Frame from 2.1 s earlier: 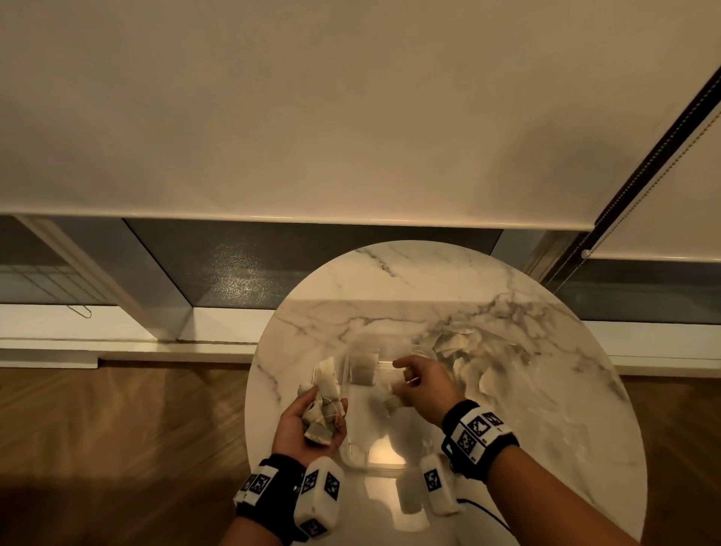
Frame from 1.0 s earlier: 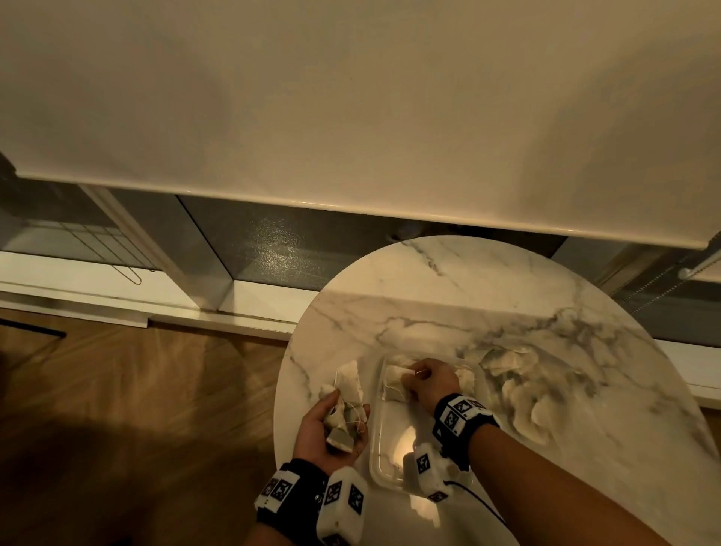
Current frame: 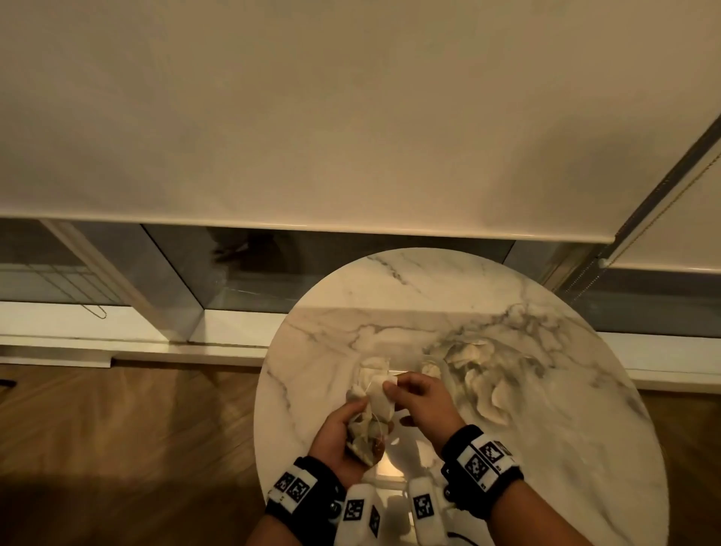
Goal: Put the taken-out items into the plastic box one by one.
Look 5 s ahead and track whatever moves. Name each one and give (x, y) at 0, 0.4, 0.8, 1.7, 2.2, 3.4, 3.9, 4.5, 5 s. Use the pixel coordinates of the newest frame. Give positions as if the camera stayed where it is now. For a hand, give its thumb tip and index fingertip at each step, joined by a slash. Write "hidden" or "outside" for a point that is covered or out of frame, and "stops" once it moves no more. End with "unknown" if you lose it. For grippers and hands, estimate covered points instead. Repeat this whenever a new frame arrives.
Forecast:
bunch of tea bags: (366, 428) (355, 430) (328, 428) (316, 415) (319, 416) (338, 418) (391, 428) (372, 430) (341, 437)
square white tea bag: (381, 396) (386, 383) (402, 389) (373, 391) stops
left hand: (373, 399)/(391, 402) (361, 406)/(373, 409) (332, 407)/(344, 406) (315, 391)/(331, 389) (319, 392)/(332, 391) (340, 391)/(353, 394) (393, 394)/(415, 406) (377, 401)/(388, 409) (340, 411)/(348, 416)
right hand: (385, 383)/(386, 392) (397, 376)/(398, 380) (409, 383)/(405, 381) (381, 390)/(381, 390) (377, 385)/(386, 374) (380, 391)/(387, 389) (408, 397)/(413, 394) (423, 395)/(427, 396) (404, 401)/(399, 401)

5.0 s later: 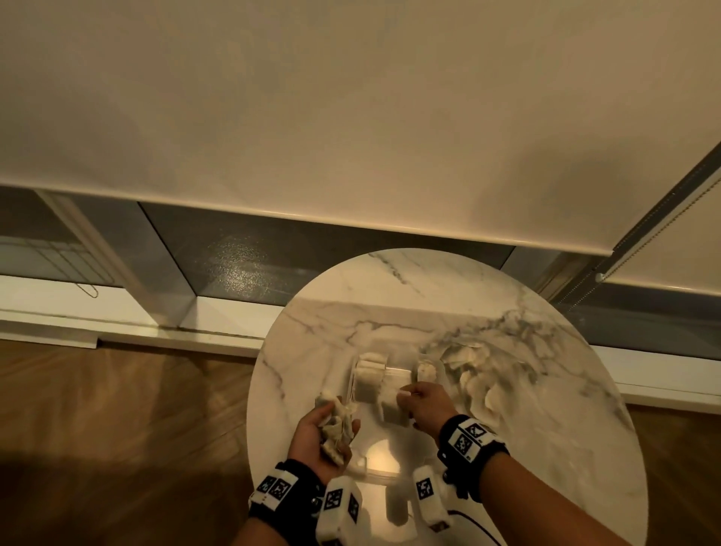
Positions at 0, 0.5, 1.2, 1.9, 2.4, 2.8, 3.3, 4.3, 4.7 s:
bunch of tea bags: (337, 429) (331, 436) (331, 427) (334, 423) (365, 412) (383, 426) (375, 432) (341, 418) (341, 416)
square white tea bag: (395, 403) (368, 396) (370, 399) (369, 393) hidden hidden hidden (367, 390) (367, 390)
round tea bag: hidden hidden hidden hidden (373, 389) (389, 396) (401, 394) (429, 380) (429, 386)
left hand: (337, 403)/(345, 408) (332, 409)/(339, 410) (335, 403)/(344, 403) (335, 398)/(343, 397) (370, 374)/(394, 389) (389, 383)/(408, 403) (382, 390)/(402, 405) (344, 389)/(356, 392) (345, 387)/(356, 390)
right hand: (400, 397)/(395, 397) (370, 393)/(369, 390) (365, 410)/(382, 396) (368, 399)/(385, 390) (382, 383)/(393, 394) (392, 391)/(403, 391) (404, 381)/(407, 388) (429, 367)/(423, 369) (428, 382)/(426, 371)

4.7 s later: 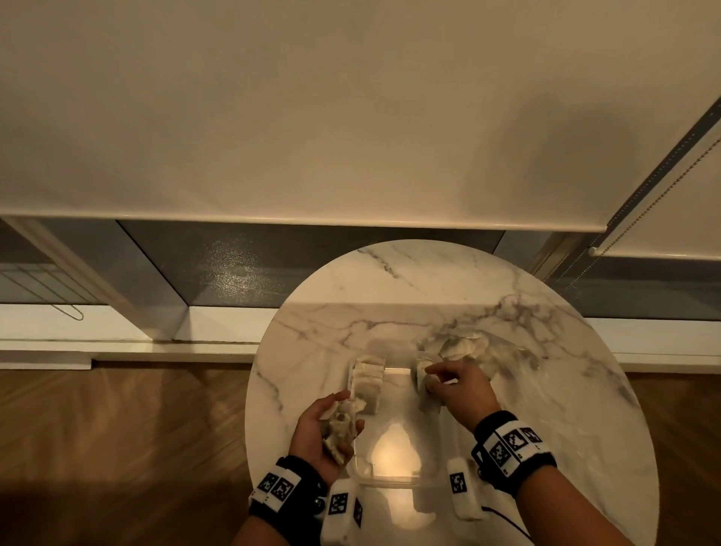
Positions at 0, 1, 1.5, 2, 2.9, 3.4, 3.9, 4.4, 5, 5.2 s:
bunch of tea bags: (340, 427) (345, 430) (343, 429) (348, 422) (378, 438) (369, 441) (330, 428) (318, 431) (310, 438) (316, 438)
square white tea bag: hidden hidden hidden hidden (406, 422) (428, 407) (428, 395) (366, 408) stops
left hand: (342, 396)/(353, 398) (343, 398)/(354, 400) (344, 399)/(357, 400) (344, 392)/(361, 389) (374, 404)/(403, 409) (361, 409)/(394, 417) (327, 406)/(347, 390) (309, 402)/(331, 395) (300, 411)/(318, 400) (304, 409)/(324, 399)
right hand: (428, 381)/(425, 370) (432, 389)/(427, 390) (430, 366)/(427, 365) (425, 369)/(426, 362) (411, 402)/(413, 398) (427, 389)/(425, 386) (435, 379)/(418, 380) (375, 413)/(359, 410) (365, 389)/(358, 384) (367, 378)/(363, 366)

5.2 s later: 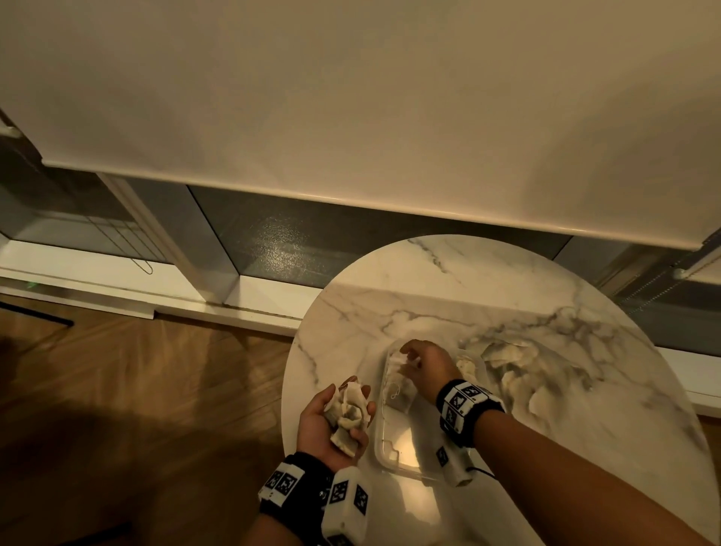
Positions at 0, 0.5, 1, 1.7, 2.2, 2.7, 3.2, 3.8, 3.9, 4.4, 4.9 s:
bunch of tea bags: (349, 415) (353, 415) (368, 408) (375, 401) (374, 394) (376, 389) (370, 394) stops
round tea bag: hidden hidden hidden hidden hidden hidden (438, 385) (455, 414) (459, 412) (463, 401) (464, 403)
left hand: (340, 386)/(361, 381) (347, 388)/(367, 383) (361, 387)/(378, 386) (369, 379)/(392, 382) (367, 373)/(385, 371) (374, 372)/(392, 369) (369, 376)/(381, 381) (368, 381)/(380, 383) stops
right hand: (404, 368)/(401, 355) (416, 382)/(416, 372) (408, 384)/(409, 381) (374, 447)/(371, 425) (373, 429)/(371, 423) (382, 414)/(381, 418) (455, 377)/(447, 368) (464, 409)/(454, 406) (463, 406)/(457, 401) (470, 392)/(462, 386) (478, 380)/(471, 374)

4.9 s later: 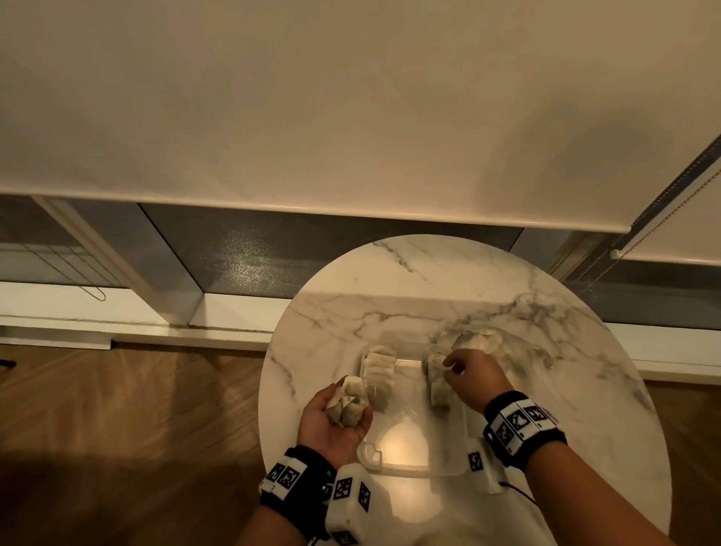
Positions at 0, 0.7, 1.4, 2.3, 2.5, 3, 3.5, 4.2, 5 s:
bunch of tea bags: (348, 402) (384, 413) (385, 427) (327, 413) (316, 414) (314, 415) (321, 415) (333, 416) (367, 401)
square white tea bag: hidden (401, 399) (416, 403) (415, 385) (388, 404) (374, 400) (375, 400) (379, 405) (379, 405)
left hand: (343, 386)/(357, 385) (385, 390)/(401, 379) (386, 395)/(404, 393) (334, 389)/(337, 385) (322, 388)/(325, 384) (319, 391)/(321, 385) (325, 391)/(327, 385) (336, 392)/(342, 385) (365, 381)/(380, 370)
right hand: (450, 372)/(444, 367) (393, 399)/(404, 395) (422, 378)/(422, 385) (413, 374)/(417, 381) (393, 404)/(391, 400) (379, 389)/(373, 390) (377, 385)/(378, 381) (395, 371)/(396, 372) (388, 393)/(395, 403)

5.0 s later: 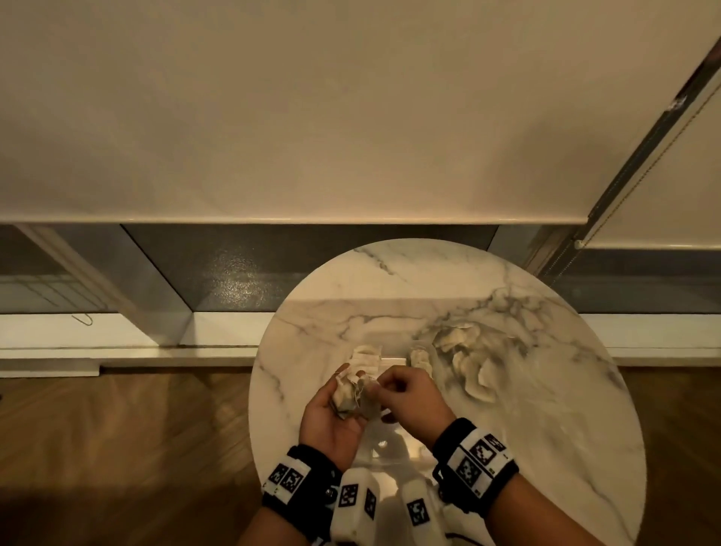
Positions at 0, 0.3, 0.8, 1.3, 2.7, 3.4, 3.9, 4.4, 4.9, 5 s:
bunch of tea bags: (349, 395) (346, 400) (330, 408) (327, 406) (338, 403) (370, 427) (365, 437) (320, 442) (310, 449) (308, 448)
round tea bag: (371, 395) (379, 391) (423, 389) stops
square white tea bag: hidden hidden hidden hidden hidden (381, 407) (398, 387) (400, 385) (366, 416) (364, 415)
left hand: (347, 375)/(361, 364) (344, 386)/(356, 376) (330, 394)/(343, 390) (327, 393)/(335, 388) (333, 389)/(349, 379) (370, 422)/(391, 396) (363, 422)/(379, 404) (322, 428)/(329, 414) (311, 433)/(318, 421) (308, 432)/(315, 421)
right hand: (368, 385)/(376, 394) (387, 383)/(392, 375) (427, 374)/(421, 369) (426, 406)/(422, 399) (420, 369)/(416, 362) (385, 399)/(388, 401) (404, 388)/(407, 393) (415, 381)/(414, 376) (372, 408)/(369, 405) (370, 408)/(367, 408)

